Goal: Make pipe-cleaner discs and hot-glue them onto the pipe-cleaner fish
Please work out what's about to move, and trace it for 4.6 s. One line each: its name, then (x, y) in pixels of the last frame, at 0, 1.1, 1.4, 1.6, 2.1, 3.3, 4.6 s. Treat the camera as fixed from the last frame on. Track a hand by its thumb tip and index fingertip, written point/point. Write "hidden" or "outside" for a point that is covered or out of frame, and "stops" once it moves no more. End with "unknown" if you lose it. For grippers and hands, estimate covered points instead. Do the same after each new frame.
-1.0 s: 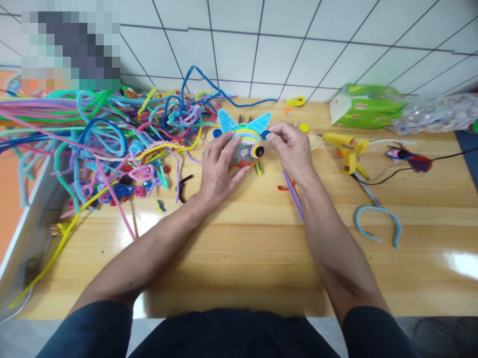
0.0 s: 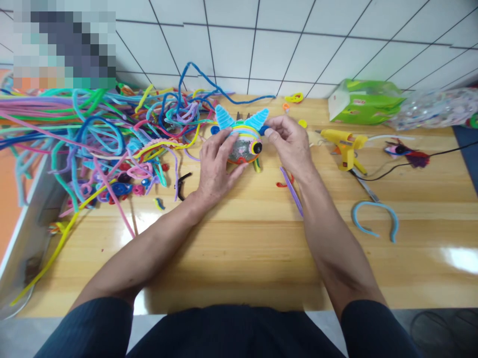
left hand: (248, 165)/(238, 134) (212, 149)/(197, 122) (206, 133)/(209, 127) (217, 131)/(219, 123) (217, 132)/(219, 135) (218, 137)/(222, 132) (248, 162)/(230, 136)
right hand: (262, 128)/(262, 128) (300, 116)/(301, 112) (262, 158)/(273, 146) (255, 166)/(266, 151) (248, 168)/(257, 149) (246, 168)/(257, 148) (248, 171)/(261, 149)

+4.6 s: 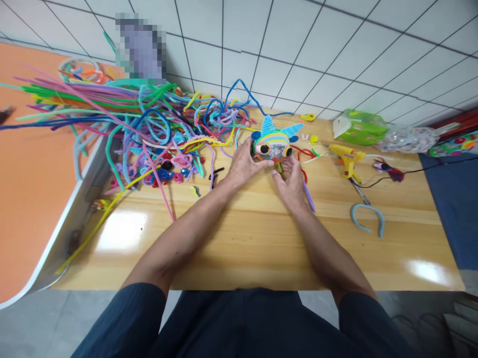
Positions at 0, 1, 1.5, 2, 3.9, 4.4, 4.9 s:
left hand: (275, 163)/(261, 140) (275, 163)/(262, 142) (264, 167)/(258, 146) (267, 155)/(244, 121) (278, 166)/(259, 156) (275, 165)/(261, 153) (268, 164)/(254, 143)

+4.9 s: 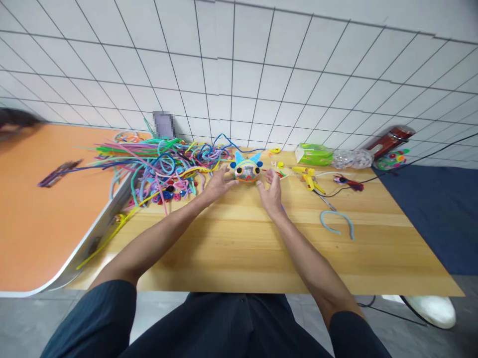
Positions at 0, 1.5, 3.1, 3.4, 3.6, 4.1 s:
left hand: (241, 181)/(231, 169) (255, 209)/(267, 244) (254, 234)/(257, 223) (248, 214)/(243, 227) (203, 169)/(204, 179) (139, 143)/(143, 145)
right hand: (258, 182)/(267, 168) (213, 273)/(209, 271) (234, 246)/(231, 248) (217, 252)/(212, 254) (221, 233)/(220, 238) (223, 229)/(222, 235)

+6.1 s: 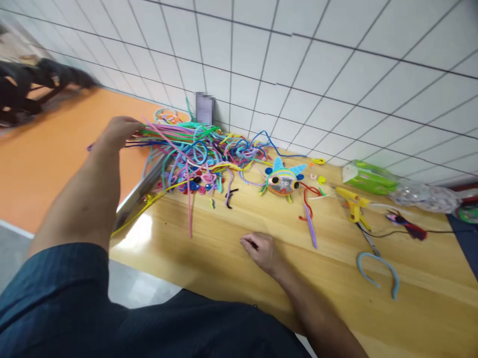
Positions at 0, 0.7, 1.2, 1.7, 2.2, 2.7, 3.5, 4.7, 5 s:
green pipe cleaner: hidden (158, 126) (113, 104) outside (296, 247) (279, 215) (247, 164) (248, 158) (248, 158)
coiled loop of dark and light blue pipe cleaners: (198, 152) (198, 152) (198, 152) (198, 152) (198, 152) (198, 152) (201, 154) (217, 141) (229, 157)
right hand: (242, 239)/(241, 244) (243, 238)/(241, 243) (243, 238)/(241, 243) (243, 238)/(240, 243) (277, 242)/(275, 223) (255, 241)/(256, 257) (227, 214)/(226, 215) (233, 172)/(241, 163) (234, 164)/(232, 168)

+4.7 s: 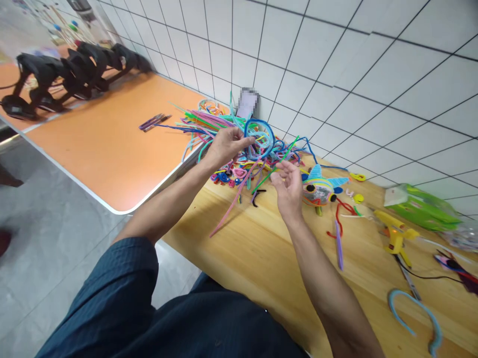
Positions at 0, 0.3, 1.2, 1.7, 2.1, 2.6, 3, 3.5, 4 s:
long dark blue pipe cleaner: (187, 129) (187, 129) (187, 128) (177, 118) (152, 81) hidden (370, 303) (394, 290) (380, 261)
coiled loop of dark and light blue pipe cleaners: (258, 138) (266, 156) (269, 151) stops
left hand: (259, 138)/(242, 145) (266, 153)/(248, 158) (198, 126)/(193, 135) (161, 106)/(168, 114) (76, 50)/(101, 53) (279, 203)/(279, 208) (295, 250)/(298, 242) (272, 223)/(272, 217) (254, 171)/(253, 171)
right hand: (271, 172)/(278, 164) (271, 163)/(265, 167) (269, 160)/(267, 158) (256, 186)/(266, 170) (259, 187)/(265, 174) (278, 234)/(305, 199) (307, 249)/(301, 251) (334, 241)/(326, 243) (325, 226)/(318, 229)

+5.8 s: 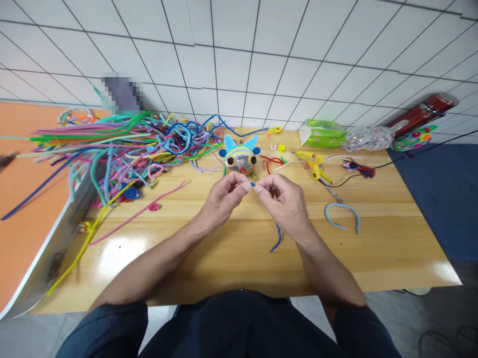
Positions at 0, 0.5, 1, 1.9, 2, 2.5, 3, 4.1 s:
long dark blue pipe cleaner: (276, 223) (251, 192) (254, 184) (272, 212) (272, 214) (273, 217) (270, 219) (269, 218)
left hand: (255, 185)/(246, 189) (246, 195)/(242, 199) (252, 180)/(245, 187) (254, 188)/(251, 184) (252, 189)/(251, 183) (251, 194)/(248, 192) (255, 196)/(245, 194) (248, 187)/(241, 191)
right hand: (257, 188)/(257, 192) (260, 192)/(259, 198) (255, 186)/(257, 191) (251, 189)/(256, 192) (250, 190)/(256, 193) (248, 195)/(254, 197) (247, 196)/(255, 198) (247, 190)/(250, 195)

